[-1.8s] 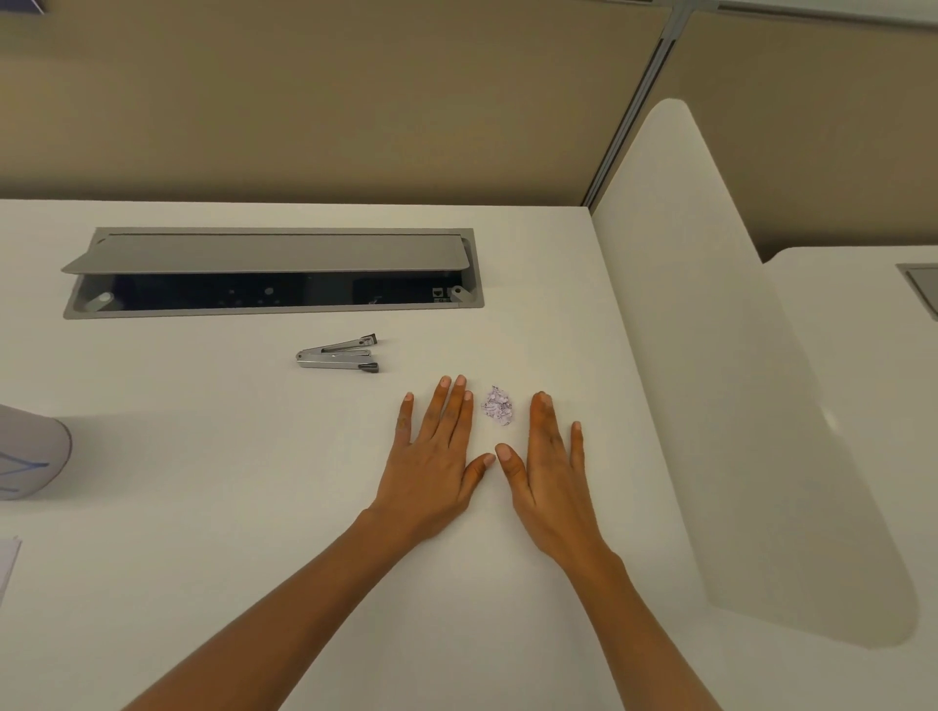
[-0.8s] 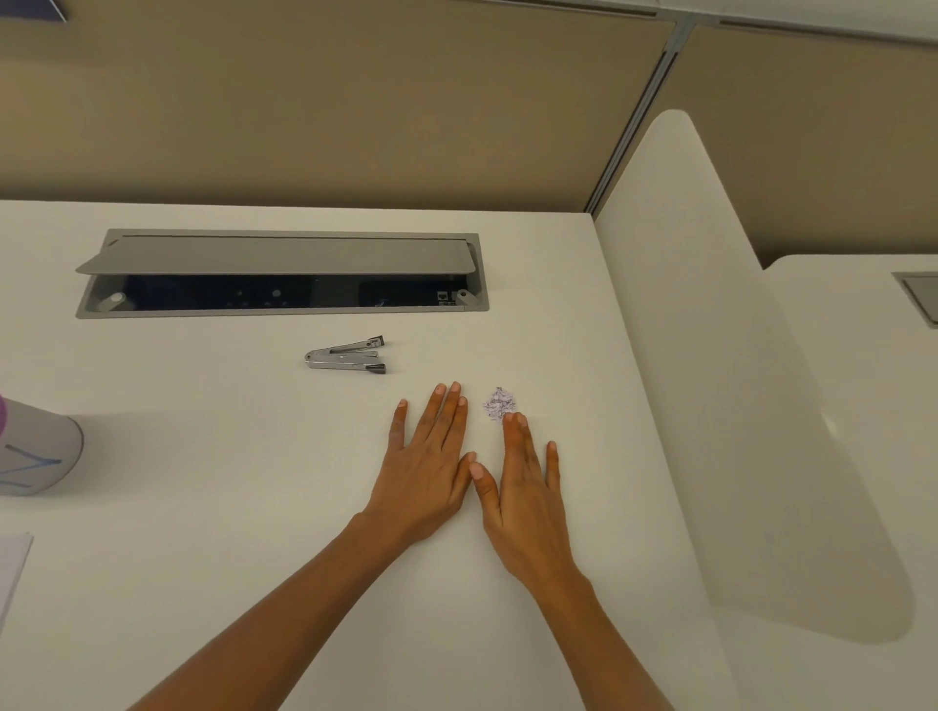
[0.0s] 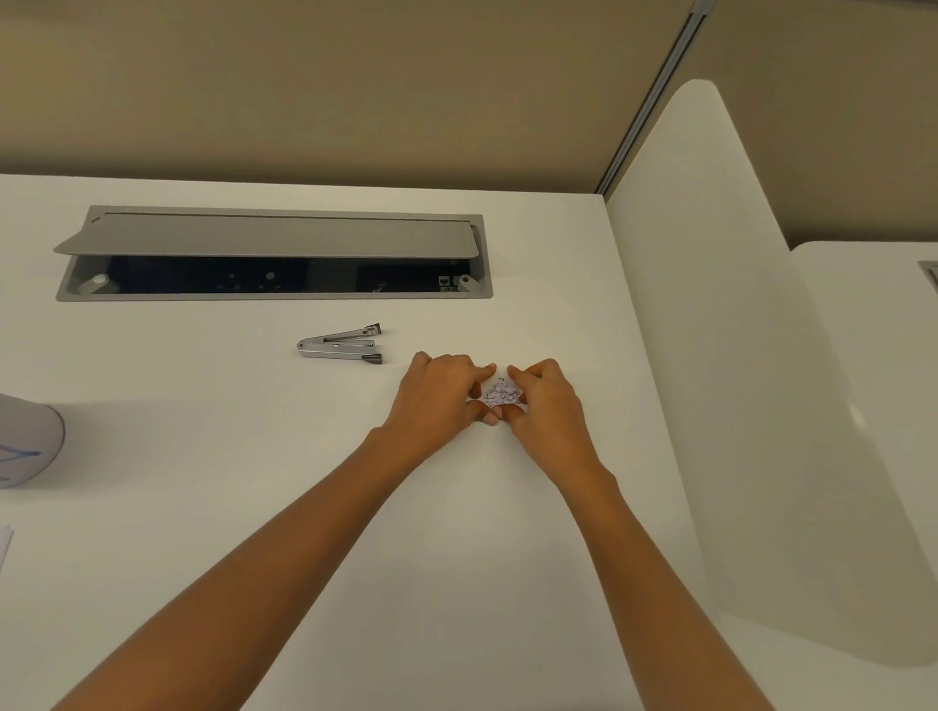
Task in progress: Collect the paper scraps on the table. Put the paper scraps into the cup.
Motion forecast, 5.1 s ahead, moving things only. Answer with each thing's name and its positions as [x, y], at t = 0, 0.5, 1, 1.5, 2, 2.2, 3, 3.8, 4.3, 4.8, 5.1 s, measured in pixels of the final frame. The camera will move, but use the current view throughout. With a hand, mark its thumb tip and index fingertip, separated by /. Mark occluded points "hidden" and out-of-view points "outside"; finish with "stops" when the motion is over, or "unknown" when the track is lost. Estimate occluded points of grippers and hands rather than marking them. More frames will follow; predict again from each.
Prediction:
small paper scraps: [501, 391] [499, 394] [496, 396] [502, 389] [518, 384] [510, 384] [59, 422] outside outside stops
left hand: [503, 409]/[496, 359] [499, 391]/[492, 379] [488, 388]/[484, 390] [488, 386]/[487, 390] [485, 384]/[486, 379] [481, 377]/[483, 368] outside outside outside outside outside
right hand: [502, 401]/[513, 367] [507, 395]/[501, 388] [520, 418]/[509, 407] [514, 395]/[506, 391] [521, 378]/[512, 378] [515, 376]/[509, 373] [65, 417]/[49, 411] outside outside outside outside

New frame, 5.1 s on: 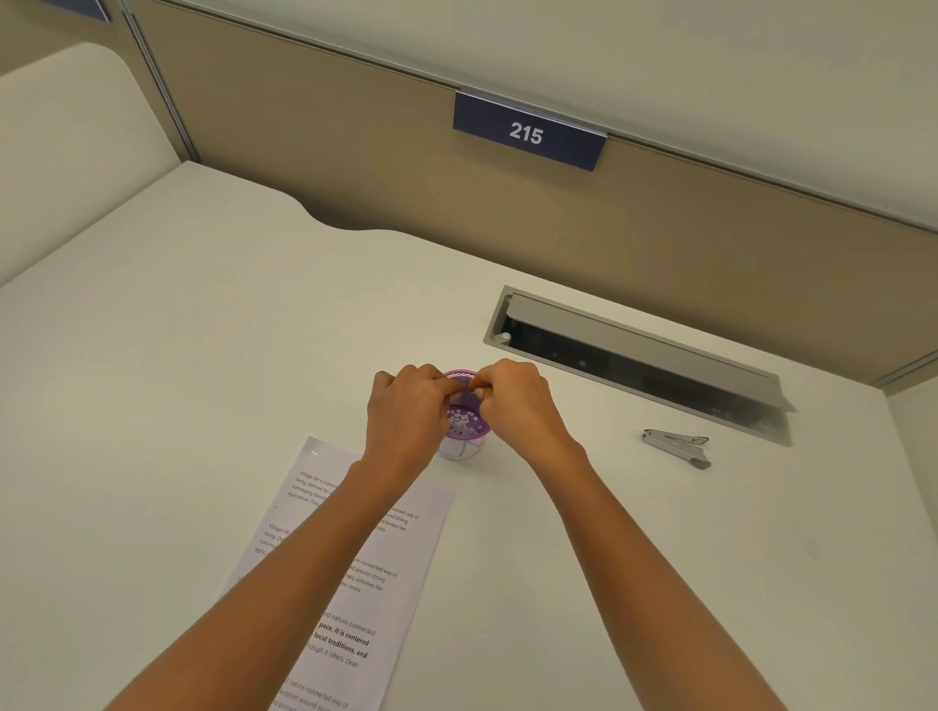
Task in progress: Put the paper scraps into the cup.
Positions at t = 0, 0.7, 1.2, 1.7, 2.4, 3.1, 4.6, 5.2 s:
small paper scraps: [813, 551] [813, 551] [813, 551] [813, 551] [813, 551] [815, 549] [803, 536] [799, 529]
left hand: [455, 392]/[461, 373] [456, 386]/[462, 371] [461, 393]/[465, 377] [593, 433]/[595, 420] [768, 528]/[776, 526] [790, 540]/[781, 502] [803, 528]/[792, 520] [790, 517]/[792, 521]
right hand: [469, 392]/[476, 378] [469, 391]/[475, 379] [482, 389]/[483, 381] [641, 450]/[636, 441] [871, 554]/[847, 538] [835, 562]/[835, 541] [811, 541]/[805, 524] [812, 536]/[808, 536]

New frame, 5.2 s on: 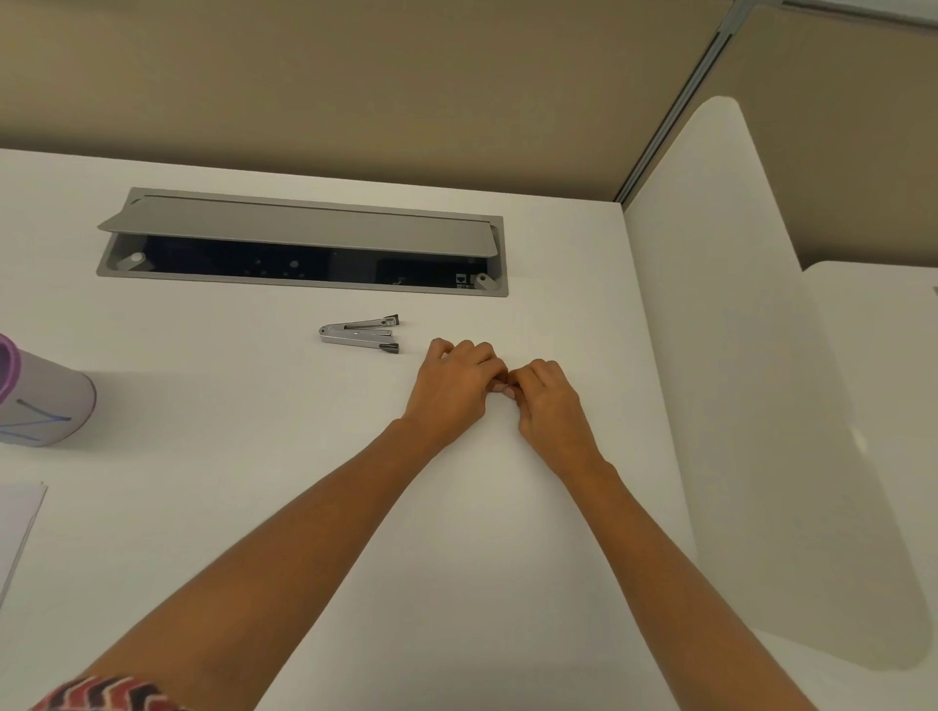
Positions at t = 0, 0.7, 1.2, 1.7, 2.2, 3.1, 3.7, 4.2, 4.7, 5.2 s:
small paper scraps: [507, 384] hidden hidden hidden outside hidden hidden hidden hidden hidden
left hand: [493, 375]/[498, 378] [473, 361]/[477, 361] [323, 347]/[334, 341] outside outside outside outside outside outside outside
right hand: [519, 387]/[516, 389] [545, 371]/[536, 376] [388, 344]/[369, 343] outside outside outside outside outside outside [75, 356]/[68, 336]

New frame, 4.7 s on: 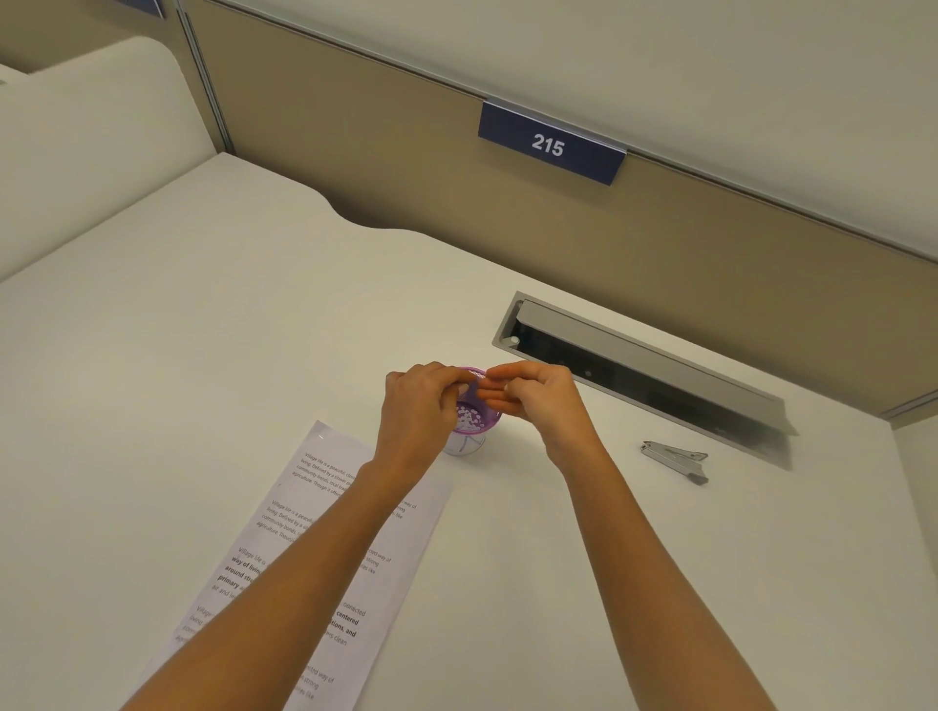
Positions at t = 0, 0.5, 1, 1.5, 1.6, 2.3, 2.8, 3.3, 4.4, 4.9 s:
left hand: [456, 381]/[466, 370] [528, 391]/[533, 382] [759, 539]/[766, 536] [811, 567]/[803, 552] [813, 581]/[797, 547] [806, 566]/[799, 553] [798, 546]/[793, 547] [789, 514]/[789, 518] [772, 532]/[777, 534] [759, 504]/[754, 499]
right hand: [507, 382]/[492, 374] [609, 430]/[608, 416] [815, 597]/[808, 581] [856, 590]/[852, 578] [834, 588]/[836, 572] [817, 574]/[818, 568] [815, 583]/[818, 575] [900, 584]/[905, 588] [838, 582]/[827, 557] [879, 580]/[894, 586]

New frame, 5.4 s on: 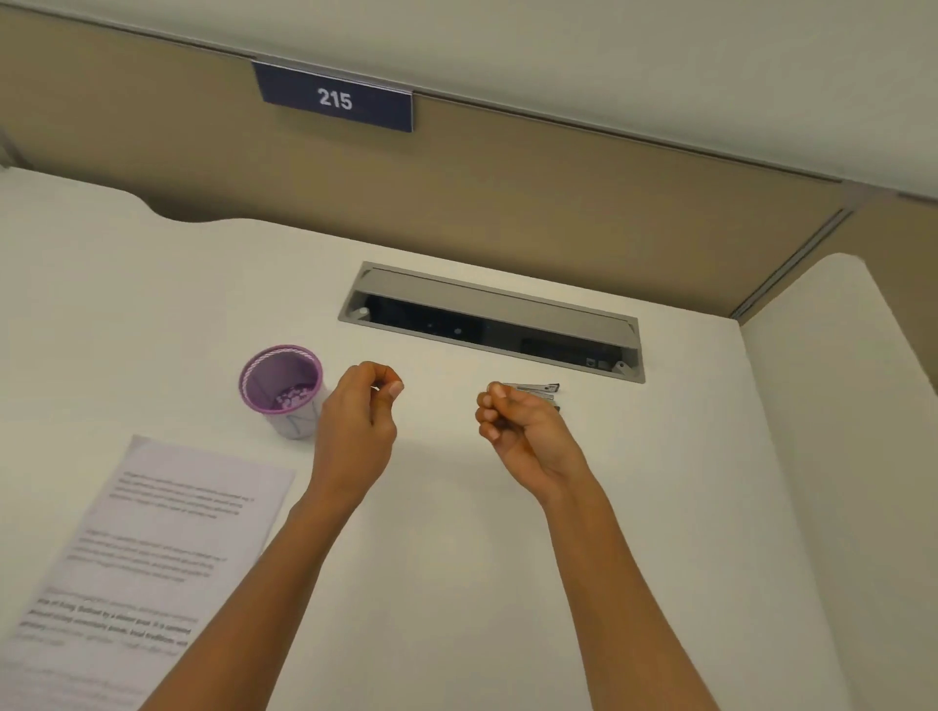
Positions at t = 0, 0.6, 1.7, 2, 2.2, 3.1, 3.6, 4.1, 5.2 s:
left hand: [381, 383]/[386, 378] [242, 354]/[251, 356] [464, 408]/[464, 402] [592, 461]/[596, 461] [627, 466]/[630, 468] [607, 423]/[605, 418] [611, 428]/[609, 426] [594, 434]/[595, 430] [206, 377]/[213, 370]
right hand: [482, 392]/[475, 394] [285, 345]/[292, 349] [503, 417]/[503, 413] [637, 493]/[636, 488] [682, 501]/[680, 496] [686, 465]/[682, 463] [707, 449]/[709, 458] [767, 474]/[783, 484] [292, 354]/[278, 362]

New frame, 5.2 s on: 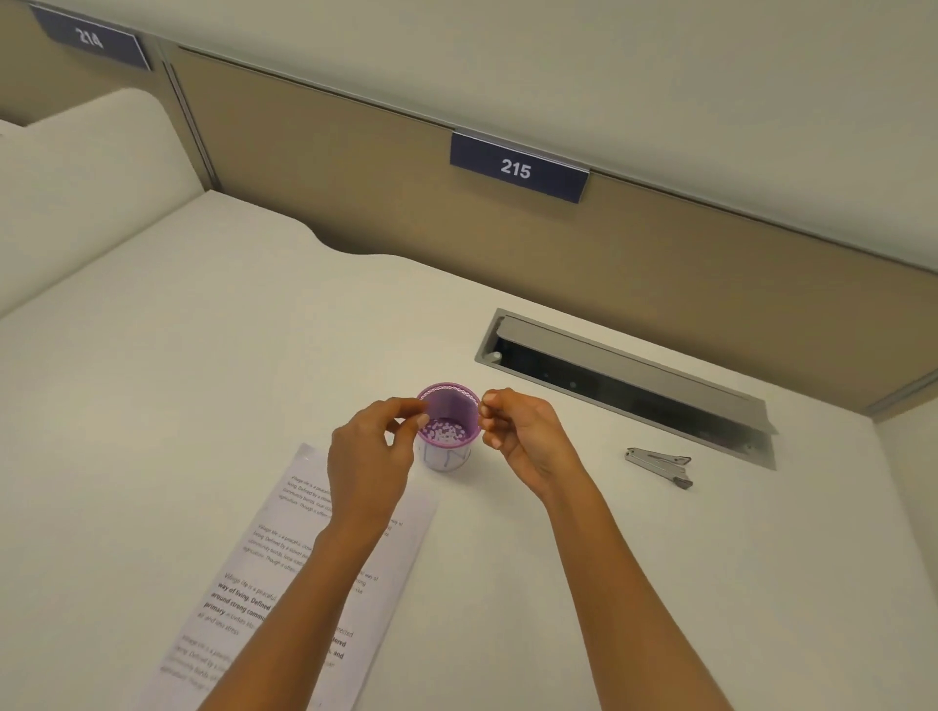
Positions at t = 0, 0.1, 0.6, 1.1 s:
left hand: [418, 411]/[421, 404] [416, 408]/[419, 402] [426, 400]/[431, 393] [441, 408]/[444, 396]
right hand: [485, 399]/[474, 405] [477, 395]/[466, 403] [462, 399]/[463, 395] [456, 405]/[456, 399]

